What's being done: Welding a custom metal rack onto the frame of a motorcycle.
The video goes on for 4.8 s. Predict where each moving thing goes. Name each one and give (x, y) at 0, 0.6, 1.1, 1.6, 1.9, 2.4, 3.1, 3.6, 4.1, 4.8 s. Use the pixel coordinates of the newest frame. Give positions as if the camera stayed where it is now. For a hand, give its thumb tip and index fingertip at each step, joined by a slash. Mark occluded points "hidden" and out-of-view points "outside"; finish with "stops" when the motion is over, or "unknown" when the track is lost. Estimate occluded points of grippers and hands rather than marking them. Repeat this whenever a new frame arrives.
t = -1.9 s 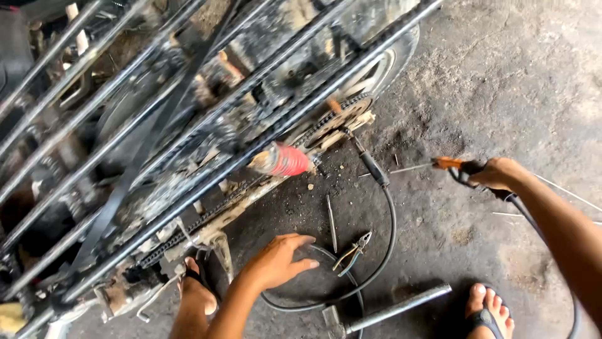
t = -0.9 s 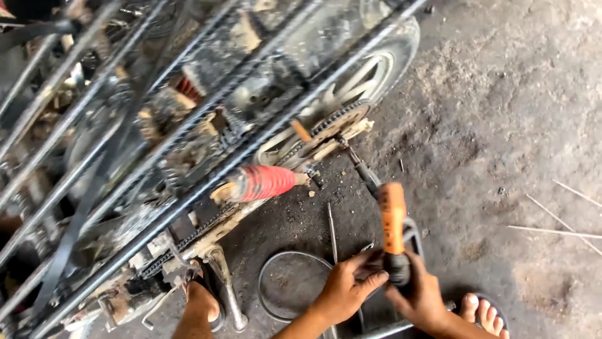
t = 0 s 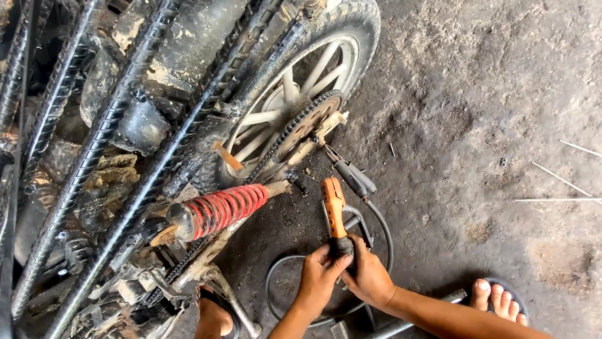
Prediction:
left hand: (349, 258)/(350, 248) (342, 257)/(343, 247) (341, 258)/(341, 248) (339, 257)/(340, 244) (337, 256)/(338, 239) (337, 256)/(337, 239) (339, 257)/(339, 246) (336, 255)/(336, 241) (336, 255)/(337, 242) (338, 257)/(338, 246)
right hand: (343, 267)/(350, 235) (335, 266)/(343, 234) (334, 266)/(342, 234) (332, 265)/(340, 234) (331, 265)/(340, 233) stops

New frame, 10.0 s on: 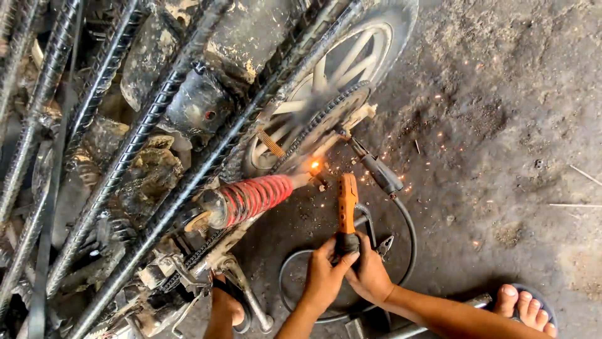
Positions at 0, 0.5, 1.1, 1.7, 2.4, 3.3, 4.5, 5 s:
left hand: (356, 254)/(354, 241) (353, 253)/(351, 241) (356, 255)/(349, 230) (355, 256)/(350, 239) (354, 256)/(348, 237) (356, 256)/(351, 242) (353, 252)/(349, 238) (352, 251)/(346, 237)

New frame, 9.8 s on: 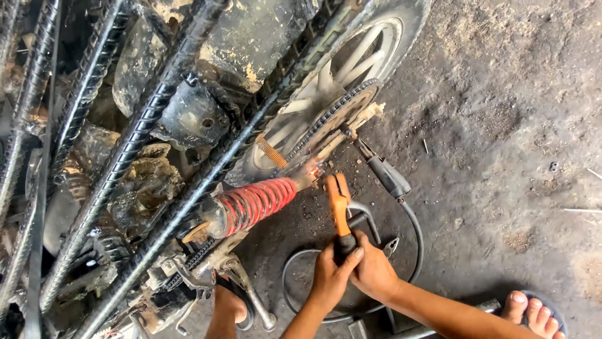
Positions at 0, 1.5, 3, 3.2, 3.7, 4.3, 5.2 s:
orange and black welding electrode holder: (342, 227) (342, 222) (342, 219) (342, 217) (341, 217) (341, 216) (366, 233)
left hand: (359, 251)/(355, 244) (355, 245)/(351, 239) (356, 243)/(352, 235) (356, 241)/(352, 234) (354, 240)/(353, 234) (355, 239)/(352, 232) (379, 265)/(373, 249)
right hand: (347, 259)/(353, 228) (345, 254)/(350, 225) (345, 253)/(352, 223) (345, 250)/(351, 220) (343, 252)/(350, 220) (343, 250)/(348, 221) (364, 269)/(372, 237)

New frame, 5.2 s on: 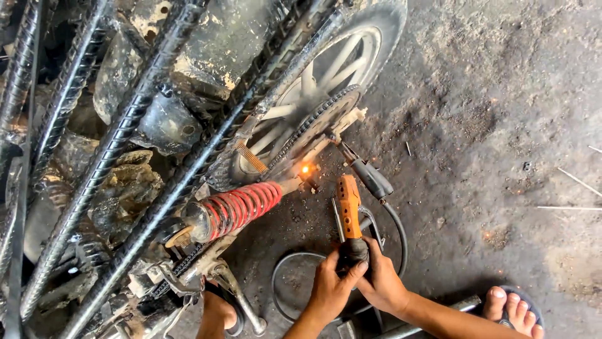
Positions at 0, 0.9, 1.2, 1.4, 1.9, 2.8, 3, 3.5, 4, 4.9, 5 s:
orange and black welding electrode holder: (352, 233) (352, 255) (361, 247) (358, 255) (345, 269) (327, 259) (322, 250) (335, 237) (379, 268) (365, 250) (361, 242)
left hand: (364, 263)/(359, 248) (375, 274)/(366, 252) unknown
right hand: (351, 268)/(359, 237) (370, 284)/(368, 249) (386, 259)/(375, 242) (389, 265)/(374, 252) (398, 313)/(387, 293) (371, 283)/(370, 261) (365, 276)/(365, 256) (382, 262)/(383, 245) (442, 289)/(440, 269) (394, 296)/(396, 267) (381, 277)/(389, 261)

